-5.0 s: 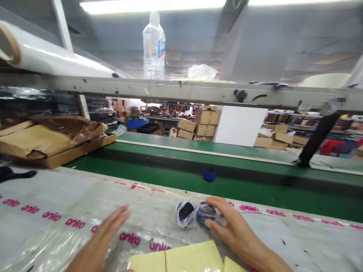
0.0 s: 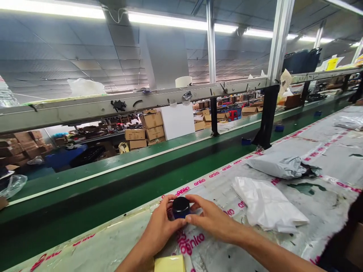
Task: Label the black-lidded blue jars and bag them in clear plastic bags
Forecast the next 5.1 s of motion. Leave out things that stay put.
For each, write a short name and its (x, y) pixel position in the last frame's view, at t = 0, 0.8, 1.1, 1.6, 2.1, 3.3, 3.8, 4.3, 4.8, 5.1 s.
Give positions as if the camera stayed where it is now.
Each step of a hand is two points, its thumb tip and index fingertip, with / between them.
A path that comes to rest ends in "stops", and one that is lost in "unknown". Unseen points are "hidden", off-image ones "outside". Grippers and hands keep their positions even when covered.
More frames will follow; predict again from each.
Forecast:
yellow label sheet: (170, 264) (170, 264) outside outside outside outside outside outside outside outside
left hand: (186, 221)/(180, 200) (157, 252)/(159, 232) outside/(159, 246) (166, 255)/(167, 243) (167, 246)/(166, 267) (170, 254)/outside (167, 248)/(169, 259) (168, 252)/(167, 259) (168, 247)/(168, 262) (165, 244)/(166, 259)
right hand: (190, 216)/(183, 197) (183, 219)/(177, 201) (181, 216)/(179, 202) (175, 251)/(173, 240) (174, 246)/(174, 236) (172, 254)/(174, 254) (177, 232)/(175, 236) (175, 250)/(179, 253) (170, 253)/(175, 261) (173, 244)/(178, 253)

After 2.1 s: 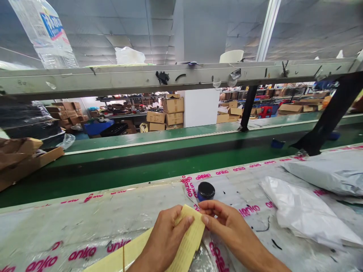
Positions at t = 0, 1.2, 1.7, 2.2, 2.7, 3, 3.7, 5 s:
yellow label sheet: (187, 238) (190, 238) (187, 234) (187, 236) (186, 239) (184, 239) (186, 224) (186, 224)
left hand: (193, 214)/(189, 229) (194, 220)/(184, 235) (193, 215)/(192, 224) (192, 218)/(190, 223) (193, 214)/(191, 226) (191, 212)/(189, 223) (207, 205)/(206, 184) (205, 202)/(201, 186)
right hand: (201, 215)/(198, 208) (198, 221)/(198, 221) (204, 205)/(198, 208) (200, 218)/(203, 222) (195, 219)/(199, 227) (200, 213)/(202, 221) (215, 183)/(211, 184) (207, 186)/(210, 196)

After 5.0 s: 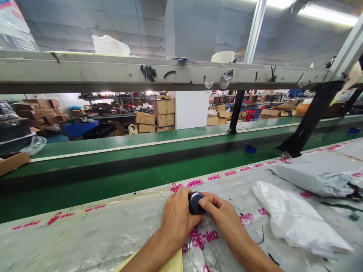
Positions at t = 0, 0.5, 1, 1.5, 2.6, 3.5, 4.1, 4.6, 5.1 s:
left hand: (197, 216)/(193, 196) (197, 215)/(193, 198) (197, 215)/(194, 199) (196, 214)/(194, 199) (194, 216)/(196, 199) (195, 216)/(197, 199) (193, 218)/(198, 197) (193, 220)/(196, 185) (190, 223)/(197, 181)
right hand: (200, 199)/(203, 209) (201, 201)/(204, 210) (202, 202)/(204, 210) (202, 202)/(204, 210) (203, 202)/(204, 209) (204, 202)/(204, 205) (206, 197)/(205, 200) (206, 197)/(204, 200) (209, 198)/(205, 200)

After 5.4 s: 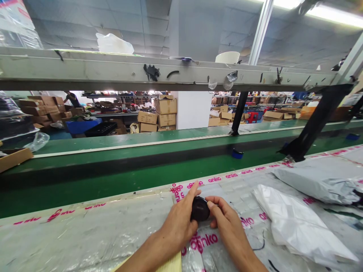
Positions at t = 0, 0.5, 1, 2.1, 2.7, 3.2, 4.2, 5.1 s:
black-lidded blue jar: (200, 209) (201, 210) (200, 210) (181, 194) stops
black-lidded blue jar: (237, 153) (237, 153) (237, 153) (237, 153) (237, 153) (224, 147) (211, 215) (213, 211)
yellow label sheet: (172, 263) (172, 263) (172, 263) (172, 263) (172, 263) (172, 263) (172, 263) (162, 267)
left hand: (189, 225)/(197, 183) (195, 224)/(200, 184) (193, 221)/(199, 185) (182, 205)/(179, 179) (161, 162)/(162, 165) (164, 162)/(163, 166) (169, 152)/(173, 158) (173, 243)/(172, 249)
right hand: (209, 201)/(205, 202) (204, 201)/(204, 202) (216, 196)/(204, 200) (218, 195)/(207, 198) (236, 143)/(230, 146) (222, 149)/(225, 147) (209, 204)/(206, 200) (178, 248)/(178, 235)

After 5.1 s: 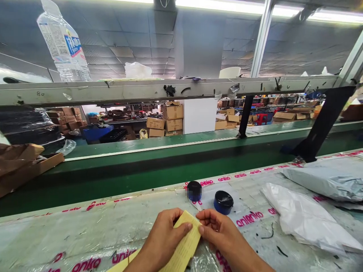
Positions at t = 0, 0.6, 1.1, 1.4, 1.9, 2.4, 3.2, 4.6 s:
black-lidded blue jar: (223, 202) (223, 202) (223, 202) (223, 202) (223, 202) (223, 202) (224, 199) (229, 207)
left hand: (192, 223)/(191, 229) (195, 225)/(188, 238) (194, 221)/(186, 235) (196, 224)/(189, 234) (198, 219)/(194, 232) (192, 224)/(188, 227) (227, 213)/(220, 198) (227, 214)/(226, 196)
right hand: (197, 227)/(196, 220) (203, 226)/(198, 228) (203, 224)/(200, 227) (203, 223)/(205, 231) (199, 221)/(198, 231) (211, 212)/(207, 217) (232, 190)/(228, 194) (239, 202)/(237, 213)

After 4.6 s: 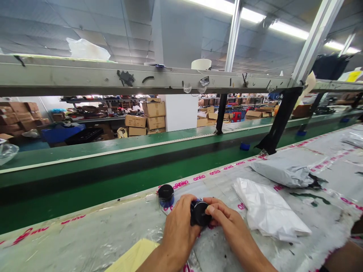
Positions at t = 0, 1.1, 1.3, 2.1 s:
black-lidded blue jar: (200, 213) (198, 206) (196, 207) (196, 214)
left hand: (197, 221)/(198, 201) (198, 225)/(195, 189) (201, 217)/(197, 197) (197, 227)/(195, 205)
right hand: (208, 208)/(206, 219) (203, 213)/(210, 180) (206, 211)/(211, 180) (212, 203)/(208, 201)

